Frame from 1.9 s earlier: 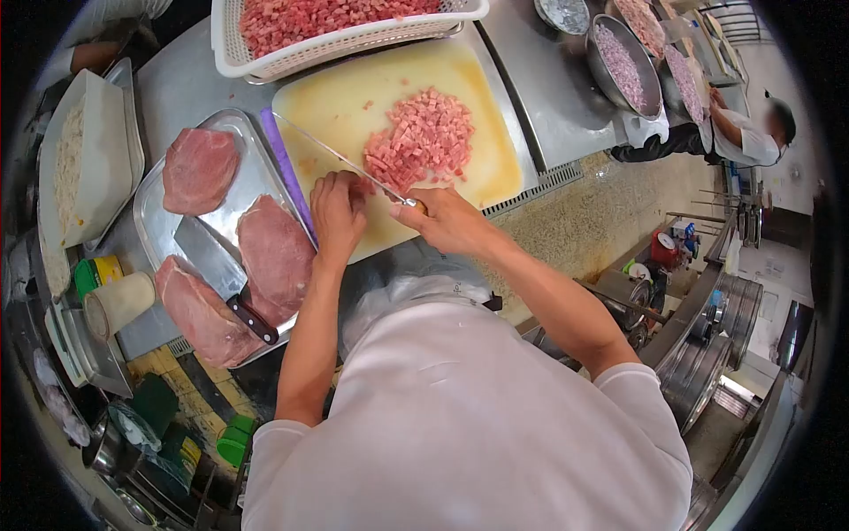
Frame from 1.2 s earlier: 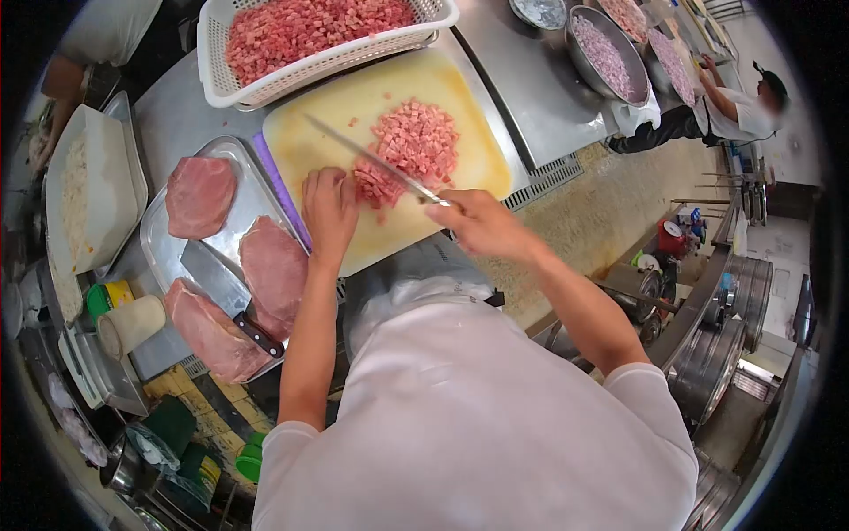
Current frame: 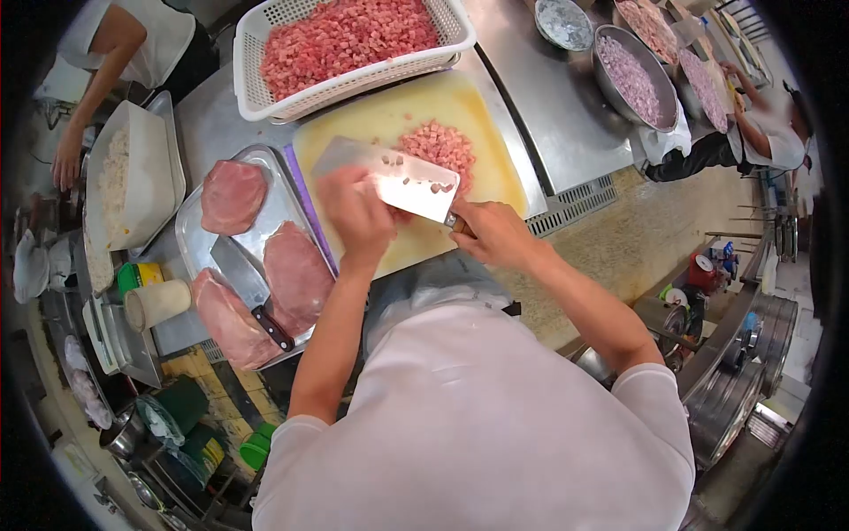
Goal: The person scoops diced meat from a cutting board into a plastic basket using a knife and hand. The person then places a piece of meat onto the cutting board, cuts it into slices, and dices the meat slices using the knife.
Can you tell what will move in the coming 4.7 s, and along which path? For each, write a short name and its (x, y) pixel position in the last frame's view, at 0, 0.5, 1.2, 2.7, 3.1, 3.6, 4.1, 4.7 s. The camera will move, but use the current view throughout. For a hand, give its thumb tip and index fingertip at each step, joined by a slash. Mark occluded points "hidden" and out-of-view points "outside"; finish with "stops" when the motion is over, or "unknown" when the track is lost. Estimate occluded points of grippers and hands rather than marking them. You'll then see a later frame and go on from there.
cleaver with wooden handle: (398, 182) (486, 199) (511, 186) (511, 169) (434, 153) (516, 181) (410, 195) (453, 101)
pile of diced meat: (434, 159) (434, 159) (424, 173) (404, 160) (400, 178) (418, 195) (399, 187) hidden
left hand: (373, 181)/(365, 169) (380, 167)/(364, 141) (455, 197)/(445, 151) (398, 114)/(385, 100) (360, 180)/(348, 159) (418, 198)/(410, 165) (416, 182)/(388, 160) outside
right hand: (457, 237)/(459, 222) (533, 266)/(540, 242) (534, 238)/(525, 231) (543, 243)/(543, 218) (469, 220)/(468, 193) (546, 233)/(531, 228) (443, 249)/(437, 253) (497, 193)/(489, 183)

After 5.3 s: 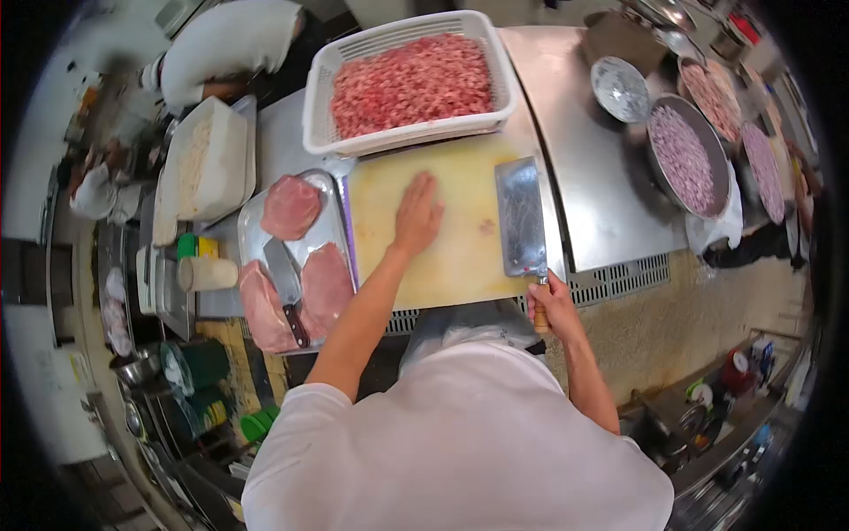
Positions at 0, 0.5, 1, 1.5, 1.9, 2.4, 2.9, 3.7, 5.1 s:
cleaver with wooden handle: (521, 223) (430, 237) (507, 235) (514, 232) (517, 233) (515, 233) (517, 233) (516, 229) (484, 229)
left hand: (440, 204)/(429, 176) (424, 206)/(390, 185) (392, 137)/(387, 129) (365, 131)/(355, 126) (401, 147)/(388, 149) (445, 134)/(436, 135) (420, 137)/(415, 138) (419, 142)/(410, 143) (393, 146)/(379, 140)
right hand: (531, 287)/(526, 279) (450, 299)/(447, 289) (512, 304)/(512, 289) (517, 297)/(516, 289) (520, 299)/(519, 289) (521, 299)/(520, 284) (524, 297)/(522, 282) (522, 296)/(520, 279) (496, 293)/(505, 291)

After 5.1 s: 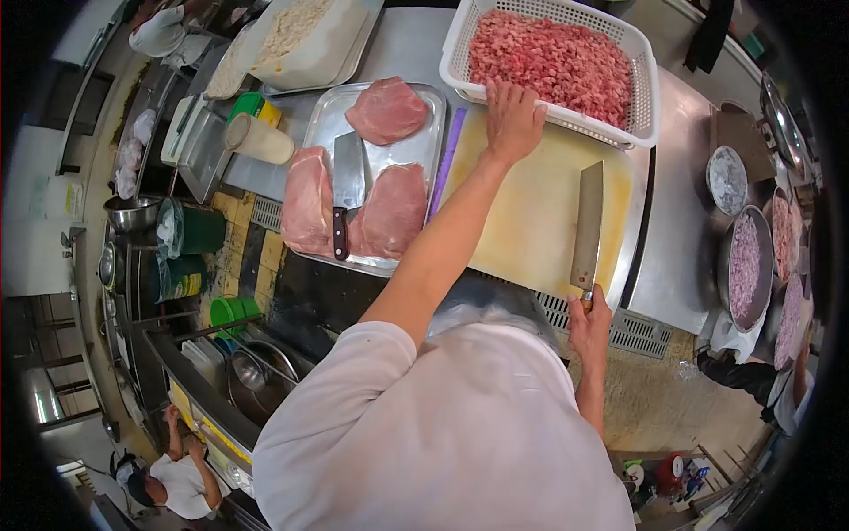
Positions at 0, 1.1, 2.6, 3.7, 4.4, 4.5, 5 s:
cleaver with wooden handle: (588, 231) (629, 151) (555, 228) (448, 154) (470, 166) (483, 171) (588, 220)
rounded piece of raw meat: (387, 112) (387, 112) (389, 111) (404, 119) (405, 125) (409, 129) (514, 209)
left hand: (543, 109)/(532, 95) (639, 185)/(641, 120) (385, 95)/(368, 84) (391, 92)/(378, 114) (392, 104)/(392, 103) (389, 112)/(395, 106) (498, 239)/(496, 239)
right hand: (572, 294)/(578, 296) (610, 253)/(595, 241) (550, 303)/(558, 286) (448, 205)/(449, 211) (478, 220)/(478, 227) (495, 236)/(495, 244) (575, 288)/(575, 274)

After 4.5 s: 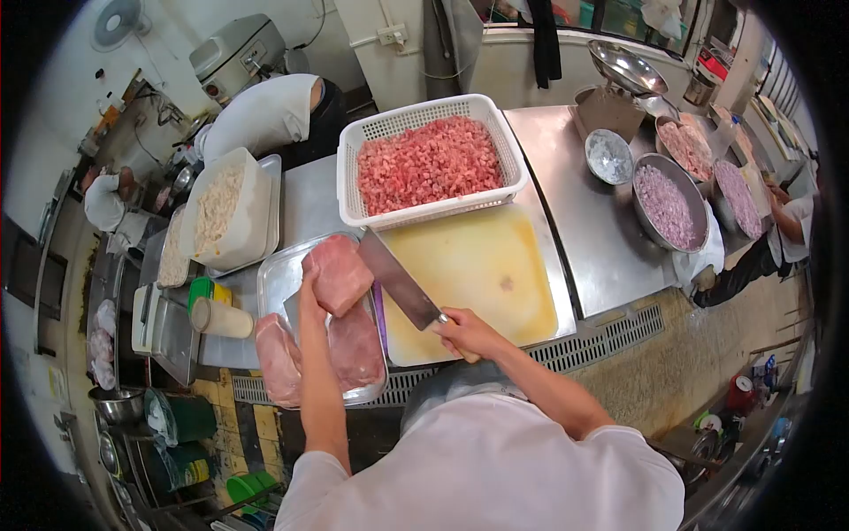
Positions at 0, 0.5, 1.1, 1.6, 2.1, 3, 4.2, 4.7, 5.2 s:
cleaver with wooden handle: (401, 283) (503, 274) (510, 271) (508, 282) (494, 284) (498, 282) (476, 281) (495, 294) (496, 295)
rounded piece of raw meat: (338, 273) (447, 300) (446, 302) (448, 301) (452, 297) (455, 303) stops
left hand: (316, 266)/(319, 259) (441, 329)/(441, 330) (474, 322)/(455, 262) (452, 330)/(461, 277) (457, 266)/(451, 261) (496, 240)/(479, 240) (464, 242)/(454, 237) (475, 259)/(476, 254) (489, 243)/(479, 247)
right hand: (432, 327)/(436, 333) (520, 330)/(517, 319) (526, 327)/(524, 301) (529, 329)/(530, 332) (526, 329)/(531, 327) (527, 314)/(532, 313) (505, 312)/(510, 300) (532, 332)/(536, 320) (526, 329)/(533, 326)

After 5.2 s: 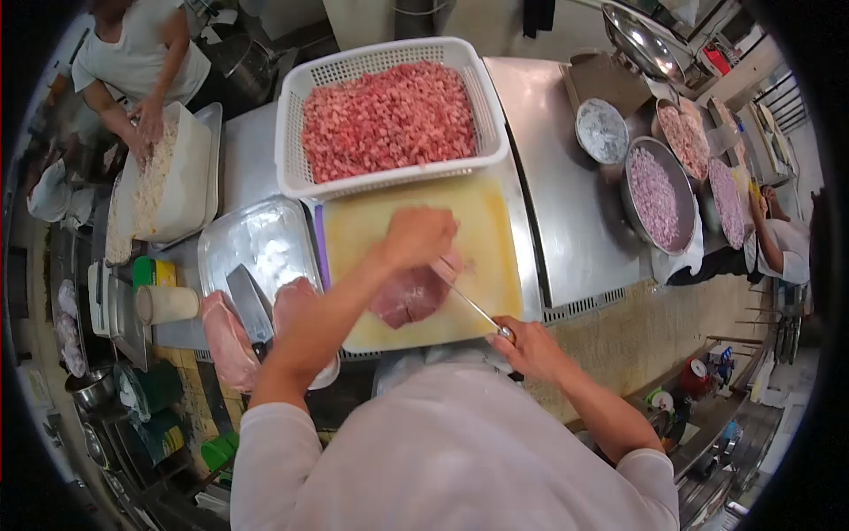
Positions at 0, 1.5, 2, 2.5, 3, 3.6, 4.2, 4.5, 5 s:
cleaver with wooden handle: (459, 292) (452, 294) (426, 270) (448, 288) (442, 287) (417, 270) (462, 302) (441, 294) (409, 272)
left hand: (455, 229)/(443, 230) (451, 221)/(432, 231) (413, 221)/(402, 222) (421, 239)/(423, 228) (444, 197)/(433, 201) (402, 224)/(393, 223) (412, 228)/(411, 220) (436, 214)/(428, 210) (399, 224)/(391, 225)
right hand: (491, 336)/(498, 327) (488, 341)/(492, 328) (455, 314)/(462, 304) (497, 345)/(503, 331) (486, 345)/(493, 330) (451, 313)/(459, 306) (514, 367)/(519, 355) (481, 348)/(487, 339) (441, 312)/(451, 304)

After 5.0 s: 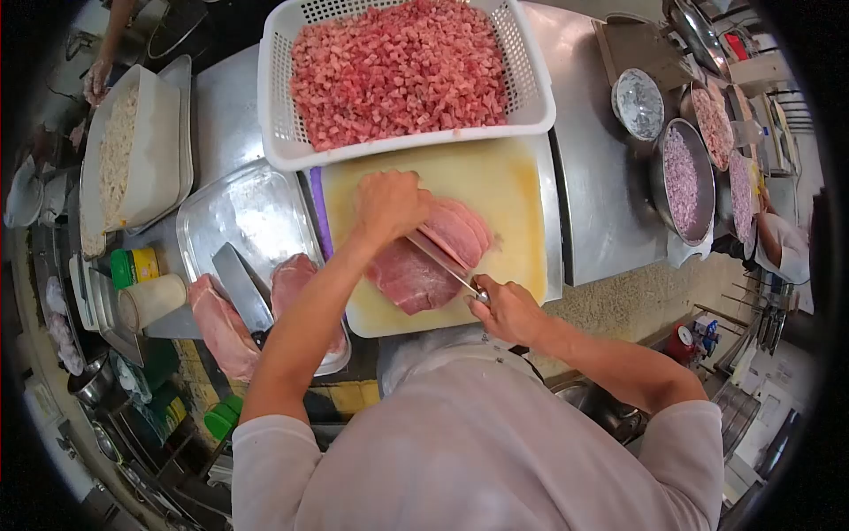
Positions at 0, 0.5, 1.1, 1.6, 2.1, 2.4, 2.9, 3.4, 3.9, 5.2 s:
cleaver with wooden handle: (434, 256) (447, 263) (482, 294) (446, 276) (430, 258) (476, 295) (457, 302) (424, 266) (471, 302) (455, 294)
left hand: (422, 198)/(410, 197) (429, 233)/(434, 213) (446, 194)/(442, 190) (428, 211)/(418, 211) (419, 227)/(413, 204) (433, 224)/(419, 202) (443, 222)/(429, 230) (406, 223)/(399, 208) (433, 205)/(426, 197) (405, 233)/(411, 211)
right hand: (471, 304)/(479, 291) (483, 316)/(491, 296) (528, 358)/(527, 334) (488, 332)/(493, 312) (474, 311)/(481, 294) (522, 356)/(527, 338) (499, 358)/(505, 335) (464, 315)/(471, 298) (518, 370)/(522, 349) (502, 352)/(508, 331)

